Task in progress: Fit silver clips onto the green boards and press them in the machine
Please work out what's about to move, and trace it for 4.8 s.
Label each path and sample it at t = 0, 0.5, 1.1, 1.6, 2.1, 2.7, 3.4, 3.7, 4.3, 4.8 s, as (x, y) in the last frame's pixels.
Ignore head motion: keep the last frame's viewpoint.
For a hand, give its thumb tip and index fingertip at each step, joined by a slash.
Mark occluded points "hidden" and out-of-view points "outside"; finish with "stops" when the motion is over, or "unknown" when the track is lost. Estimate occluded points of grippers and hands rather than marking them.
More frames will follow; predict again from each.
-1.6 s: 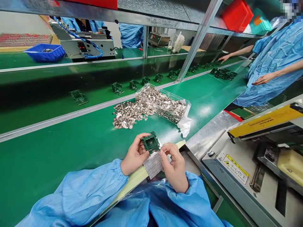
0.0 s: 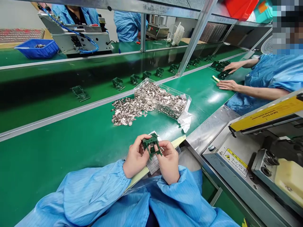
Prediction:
green plastic board: (152, 145) (155, 152) (159, 150) (158, 149) (158, 148) (158, 148) (157, 148) (157, 149) (160, 150) (161, 154)
ridged silver sheet: (153, 164) (153, 164) (161, 159) (160, 157) (159, 157) (158, 156) (156, 155) (154, 157) stops
left hand: (151, 146)/(150, 138) (155, 156)/(155, 146) (162, 153)/(157, 143) (160, 151)/(156, 142) (161, 151)/(156, 142) (161, 151)/(156, 142) (161, 151)/(155, 141) (159, 150)/(155, 141) (157, 154)/(157, 144) (158, 156)/(159, 146)
right hand: (155, 146)/(157, 147) (159, 154)/(164, 156) (162, 165)/(157, 172) (162, 166)/(161, 175) (162, 169)/(158, 171) (163, 168)/(163, 174) (173, 168)/(166, 157) (178, 162)/(177, 163) (162, 153)/(161, 153) (164, 153)/(167, 155)

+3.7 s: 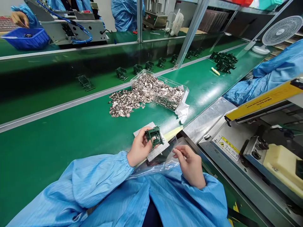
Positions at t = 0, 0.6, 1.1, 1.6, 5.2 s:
green plastic board: (154, 137) (157, 138) (158, 141) (209, 170) hidden
left hand: (156, 138)/(152, 130) (155, 142)/(154, 133) (155, 144)/(156, 134) (199, 168)/(204, 146) unknown
right hand: (175, 149)/(174, 150) (159, 140)/(158, 141) (161, 141)/(164, 142) (221, 196)/(224, 157) (144, 108)/(145, 107)

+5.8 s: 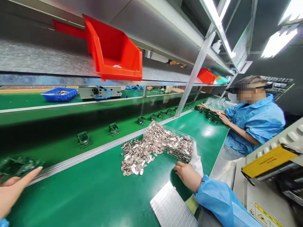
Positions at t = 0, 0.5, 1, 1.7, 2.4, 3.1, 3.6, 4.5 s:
green plastic board: (72, 172) (130, 171) (172, 188) (178, 199) (180, 202) (179, 203) (180, 206) (188, 224)
right hand: (177, 171)/(175, 175) (203, 201)/(192, 196) (207, 203)/(199, 202) (187, 204)/(185, 207) (184, 204)/(184, 209) (183, 206)/(183, 208) (184, 207)/(185, 211) outside

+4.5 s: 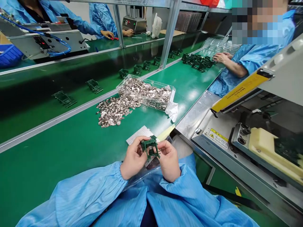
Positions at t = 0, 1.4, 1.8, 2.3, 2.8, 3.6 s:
green plastic board: (151, 147) (150, 138) (150, 138) (151, 140) (217, 175) (264, 142)
left hand: (152, 150)/(150, 141) (150, 142)/(147, 133) (149, 142)/(147, 134) (150, 144)/(148, 135) (192, 168)/(197, 147) (264, 148)/(260, 127)
right hand: (152, 148)/(157, 150) (152, 140)/(152, 141) (151, 140)/(151, 140) (158, 140)/(158, 141) (237, 213)/(233, 161) outside

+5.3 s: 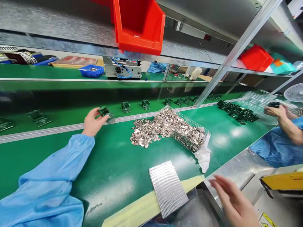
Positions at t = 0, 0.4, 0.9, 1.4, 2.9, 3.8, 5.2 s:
green plastic board: (104, 113) (113, 109) stops
green plastic board: (40, 118) (40, 118) (42, 117) (82, 122) (168, 176) (165, 176) (160, 175)
left hand: (110, 116)/(103, 108) (107, 115)/(98, 106) (54, 125)/(29, 117) (89, 129)/(79, 127) (167, 188)/(164, 167) (162, 181)/(160, 169) (156, 173)/(150, 162)
right hand: (203, 179)/(201, 172) (169, 137)/(168, 136) (168, 144)/(170, 144) (168, 141)/(168, 141) (165, 180)/(166, 181) (165, 181)/(164, 182) (189, 196)/(183, 204)

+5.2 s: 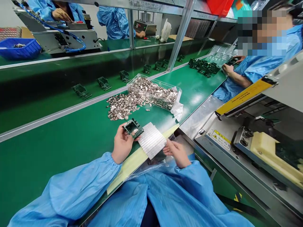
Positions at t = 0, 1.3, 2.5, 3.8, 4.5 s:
green plastic board: (133, 129) (135, 122) (157, 126) (156, 129) outside
ridged silver sheet: (151, 140) (148, 143) (149, 148) (145, 141) hidden
left hand: (136, 132)/(130, 127) (139, 126)/(136, 123) (160, 128)/(156, 124) (156, 132)/(154, 125) (253, 155)/(265, 141)
right hand: (167, 138)/(165, 146) (163, 148)/(156, 144) (164, 146)/(161, 154) (156, 130)/(159, 132) outside

